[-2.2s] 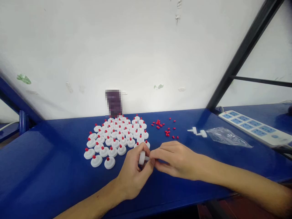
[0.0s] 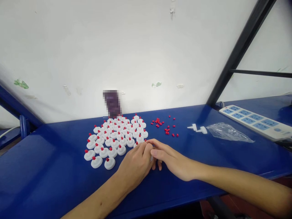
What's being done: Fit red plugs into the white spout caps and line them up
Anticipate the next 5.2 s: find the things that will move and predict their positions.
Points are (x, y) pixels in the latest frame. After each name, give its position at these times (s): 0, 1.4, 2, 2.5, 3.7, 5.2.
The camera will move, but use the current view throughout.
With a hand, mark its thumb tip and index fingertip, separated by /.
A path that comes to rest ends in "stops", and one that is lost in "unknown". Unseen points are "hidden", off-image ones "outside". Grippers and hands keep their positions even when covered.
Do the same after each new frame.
white spout cap: hidden hidden hidden (159, 160) hidden (144, 149)
white spout cap: (194, 127) (194, 127) (194, 127) (194, 127) (163, 148) (156, 161)
small red plug: hidden hidden hidden (167, 159) hidden (144, 146)
left hand: (152, 152)/(154, 155) (151, 167)/(151, 165) (151, 165)/(151, 166) (162, 164)/(168, 156) (162, 159)/(163, 143) (160, 161)/(159, 169)
right hand: (150, 150)/(146, 154) (148, 158)/(148, 171) (145, 162)/(152, 173) (188, 118)/(189, 115) (163, 158)/(165, 148) (171, 145)/(168, 145)

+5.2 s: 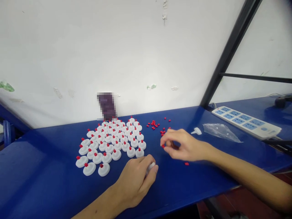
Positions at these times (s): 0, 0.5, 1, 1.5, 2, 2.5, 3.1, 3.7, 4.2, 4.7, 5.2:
white spout cap: (151, 166) (150, 174) (150, 177) (144, 178) (145, 180) (145, 182) (157, 171) (151, 162) (150, 155) (149, 150) (149, 150)
white spout cap: (197, 131) (197, 131) (197, 131) (197, 131) (197, 131) (197, 131) (192, 148) (183, 177) (161, 172) (160, 173) (155, 170)
small red plug: (163, 146) (156, 166) (156, 168) (149, 178) (152, 176) (155, 173) (157, 166) (152, 159) (151, 153) (150, 147) (150, 147)
small red plug: (187, 164) (187, 164) (187, 164) (187, 164) (187, 164) (187, 164) (187, 164) (187, 164) (187, 164) (187, 164) (168, 162)
left hand: (155, 166)/(155, 174) (156, 171)/(154, 175) (156, 174)/(151, 180) (144, 171)/(142, 184) (140, 175)/(138, 186) (151, 176)/(151, 180) (155, 168)/(157, 164) (174, 203)/(170, 187) (166, 181)/(164, 178) (162, 182)/(168, 163) (158, 177)/(159, 164)
right hand: (166, 149)/(163, 148) (159, 166)/(154, 168) (158, 170)/(159, 168) (149, 176)/(152, 179) (145, 180)/(150, 189) (155, 165)/(166, 175) unknown

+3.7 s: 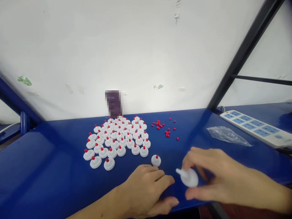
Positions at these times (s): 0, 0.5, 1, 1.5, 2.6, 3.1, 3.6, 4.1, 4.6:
white spout cap: (156, 161) (155, 153) (156, 147) stops
white spout cap: (189, 177) (166, 170) (165, 171) (160, 168) (154, 158) (153, 161) (149, 177) (153, 192) (160, 165)
small red plug: (157, 157) (156, 151) (157, 144) stops
small red plug: (191, 165) (191, 165) (191, 165) (173, 161) (161, 148) (162, 160) (157, 173) (158, 184) (163, 156)
left hand: (179, 202)/(174, 186) (170, 180)/(168, 177) (166, 181)/(173, 163) (162, 175)/(163, 163) (158, 161)/(159, 163) (156, 159)/(155, 170) (149, 157)/(150, 179) (152, 183)/(149, 195) (161, 167)/(161, 163)
right hand: (185, 190)/(188, 175) (178, 187)/(177, 166) (192, 170)/(197, 164) (175, 164)/(177, 167) (162, 150)/(159, 150) (163, 163)/(159, 161) (157, 172)/(160, 172) (159, 185)/(163, 196) (166, 156)/(170, 161)

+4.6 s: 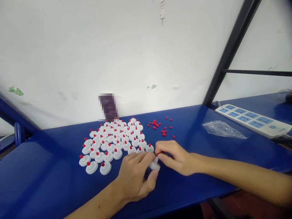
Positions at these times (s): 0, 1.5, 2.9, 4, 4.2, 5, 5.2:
white spout cap: (155, 165) (149, 150) stops
small red plug: (157, 155) (150, 146) stops
bunch of small red plugs: (160, 127) (160, 127) (155, 128) (159, 131) stops
left hand: (155, 167)/(155, 163) (157, 174)/(161, 176) stops
right hand: (159, 156)/(164, 160) (160, 122)/(157, 123) (152, 132)/(146, 125) (146, 122)/(144, 120) (152, 128)/(146, 126) (156, 135)/(150, 126) (157, 134)/(152, 131)

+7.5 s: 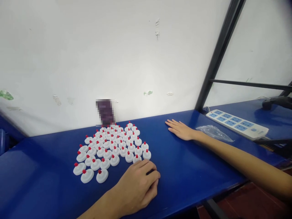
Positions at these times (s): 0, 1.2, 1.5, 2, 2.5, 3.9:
white spout cap: (147, 155) (147, 155) (147, 155) (147, 155) (147, 155) (158, 161)
left hand: (156, 180)/(160, 183) (157, 184)/(159, 182) (139, 147)/(143, 149) (138, 150)/(138, 150) (141, 160)/(147, 151) (123, 146)/(132, 142)
right hand: (168, 129)/(164, 122) (183, 114)/(176, 118) (160, 136)/(159, 136) (146, 144)/(142, 144) (147, 145)/(146, 145) (147, 154)/(154, 160)

